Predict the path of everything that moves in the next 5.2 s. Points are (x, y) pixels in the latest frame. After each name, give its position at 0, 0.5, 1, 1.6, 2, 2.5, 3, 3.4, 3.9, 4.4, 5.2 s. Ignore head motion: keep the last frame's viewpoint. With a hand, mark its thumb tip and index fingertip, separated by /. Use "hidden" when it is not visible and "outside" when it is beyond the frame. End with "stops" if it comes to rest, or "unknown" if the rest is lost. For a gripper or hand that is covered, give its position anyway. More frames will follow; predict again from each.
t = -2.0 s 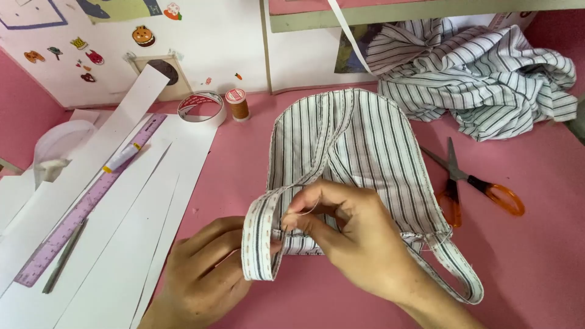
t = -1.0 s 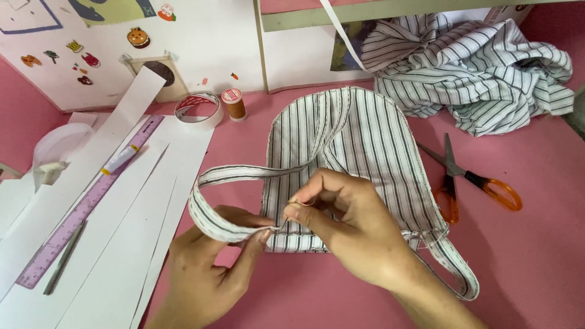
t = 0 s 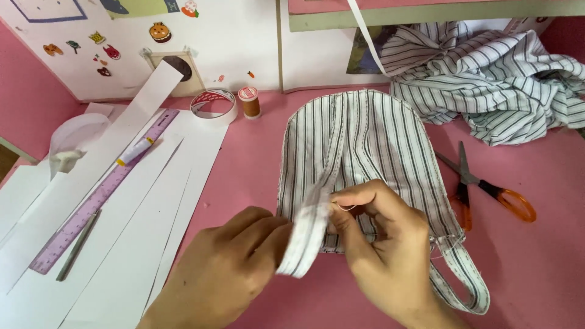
striped fabric bag with straps: (362, 174) (359, 176) (354, 176) (357, 172) (348, 165) (329, 161) (324, 153) (333, 157) (343, 161) (345, 160) (349, 161)
sewing needle with thread: (331, 205) (309, 215) (297, 220) (293, 219) (286, 216) (278, 211) (271, 208) (272, 211) (276, 211) stops
left hand: (271, 238)/(285, 231) (282, 226)/(266, 199) (265, 241)/(263, 242) (273, 243)/(261, 246) (260, 241)/(271, 227) (286, 232)/(271, 220) (250, 227)/(256, 224) (266, 244)/(261, 227) (260, 228)/(268, 225) (266, 229)/(268, 222) (271, 232)/(271, 220)
right hand: (337, 210)/(336, 205) (323, 215)/(326, 213) (302, 221)/(304, 220) (294, 231)/(296, 226) (298, 213)/(294, 215) (278, 207)/(284, 207) (286, 207)/(286, 202) (283, 207)/(289, 207) (291, 203)/(291, 202) (289, 204)/(290, 206) (286, 207)/(288, 208)

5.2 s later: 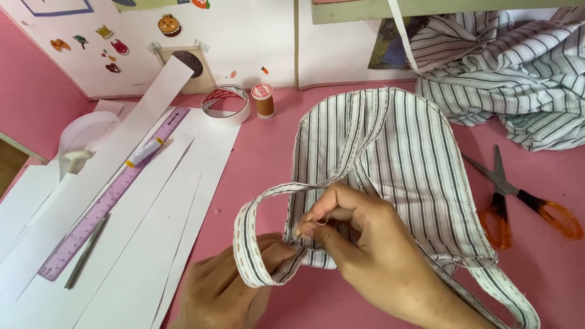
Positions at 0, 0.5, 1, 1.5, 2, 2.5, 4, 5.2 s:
striped fabric bag with straps: (379, 180) (387, 183) (391, 184) (395, 188) (392, 187) (393, 190) (381, 182) (383, 194)
sewing needle with thread: (298, 235) (313, 218) (315, 224) (317, 231) (304, 234) (304, 233) (295, 220) (286, 230)
left hand: (288, 259)/(288, 248) (290, 236)/(305, 225) (322, 226)/(329, 222) (306, 250)/(319, 244) (289, 259)/(304, 234) (294, 258)/(290, 258) (281, 241)/(283, 234) (272, 273)/(279, 259)
right hand: (304, 230)/(307, 232) (313, 223)/(319, 217) (332, 219)/(324, 189) (320, 228)/(323, 210) (309, 231)/(317, 217) (309, 228)/(321, 216) (306, 220)/(307, 207) (294, 226)/(316, 206)

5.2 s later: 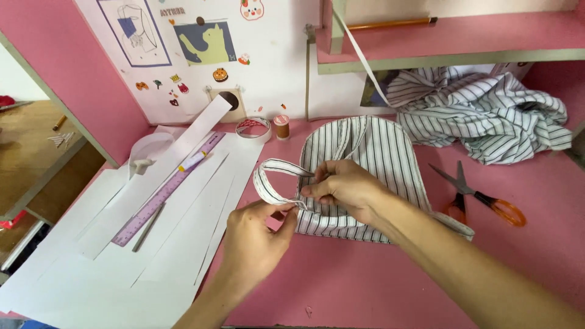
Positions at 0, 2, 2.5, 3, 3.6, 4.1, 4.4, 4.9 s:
striped fabric bag with straps: (362, 174) (346, 177) (350, 183) (346, 183) (346, 183) (340, 175) (344, 175) (349, 180)
sewing needle with thread: (300, 196) (302, 292) outside (291, 276) (311, 193) (306, 198) (305, 205) (283, 205)
left hand: (291, 213)/(296, 205) (161, 279)/(165, 278) outside (300, 291)/(278, 305) (274, 217)/(266, 173) (284, 189)/(282, 195) (279, 190)/(280, 192) (280, 195)/(282, 190)
right hand: (305, 194)/(319, 180) (311, 217)/(316, 190) (317, 214)/(318, 193) (291, 291)/(277, 286) (318, 202)/(308, 198) (315, 202)/(310, 199) (310, 213)/(307, 209) (278, 216)/(276, 215)

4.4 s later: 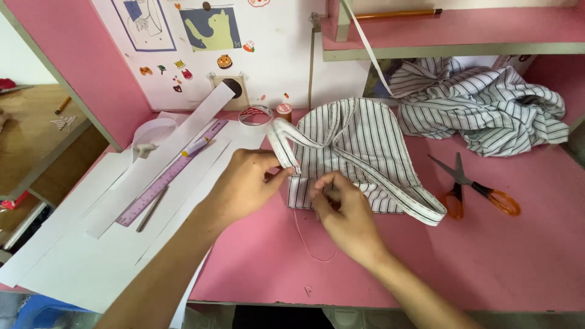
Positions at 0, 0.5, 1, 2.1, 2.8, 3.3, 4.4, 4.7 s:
sewing needle with thread: (311, 186) (289, 186) (290, 195) (292, 205) (294, 198) (316, 208) (297, 194) (297, 192)
left hand: (286, 170)/(287, 173) (288, 175)/(289, 171) (284, 173)/(286, 174) (278, 186)/(284, 182) (281, 182)/(277, 185) (281, 181)/(282, 184) (283, 181)/(287, 185) (282, 183)/(285, 190)
right hand: (315, 193)/(313, 190) (284, 197)/(282, 196) (290, 203)/(284, 207) (295, 207)/(293, 212) (296, 208)/(291, 211) (323, 212)/(322, 213) (301, 200)/(291, 206) (300, 196)/(291, 206)

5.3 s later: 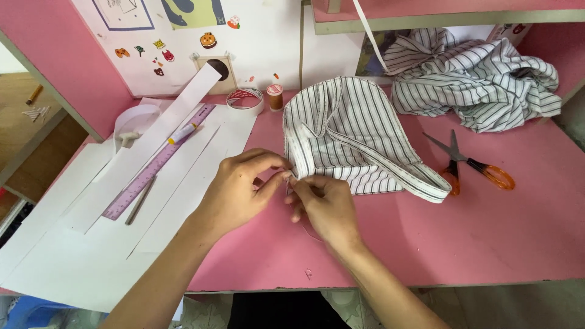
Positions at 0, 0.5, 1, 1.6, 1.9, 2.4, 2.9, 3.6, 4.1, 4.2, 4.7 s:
striped fabric bag with straps: (346, 140) (348, 140) (351, 136) (346, 133) (340, 129) (337, 128) (340, 135) (346, 132) (338, 117) (341, 115) (340, 111)
sewing needle with thread: (290, 181) hidden hidden (300, 182) (296, 174) (290, 158) outside (464, 11) (320, 95) (302, 118) (292, 142)
left hand: (283, 174)/(286, 169) (274, 169)/(281, 173) (273, 171)/(287, 166) (281, 166)/(288, 158) (275, 164)/(283, 157) (269, 163)/(263, 174) (271, 163)/(280, 156) (288, 182)/(291, 152) (284, 162)/(287, 153) stops
right hand: (294, 181)/(285, 189) (295, 195)/(293, 185) (296, 186)/(289, 183) (298, 182)/(292, 180) (290, 175)/(283, 177) (287, 148)/(281, 159) outside (466, 25)/outside (325, 96)/(314, 95) (310, 121)/(299, 115) (295, 138)/(286, 133)

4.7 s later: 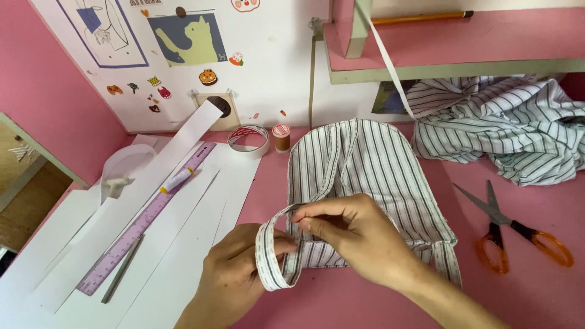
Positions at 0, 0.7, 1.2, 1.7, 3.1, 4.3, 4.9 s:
striped fabric bag with straps: (362, 194) (363, 195) (365, 195) (366, 197) (369, 201) (364, 215) (358, 217)
left hand: (287, 252)/(291, 247) (293, 258)/(294, 244) (295, 256)/(294, 243) (298, 258)/(294, 242) (274, 249)/(278, 253) (284, 256)/(293, 254) (278, 249)/(287, 252)

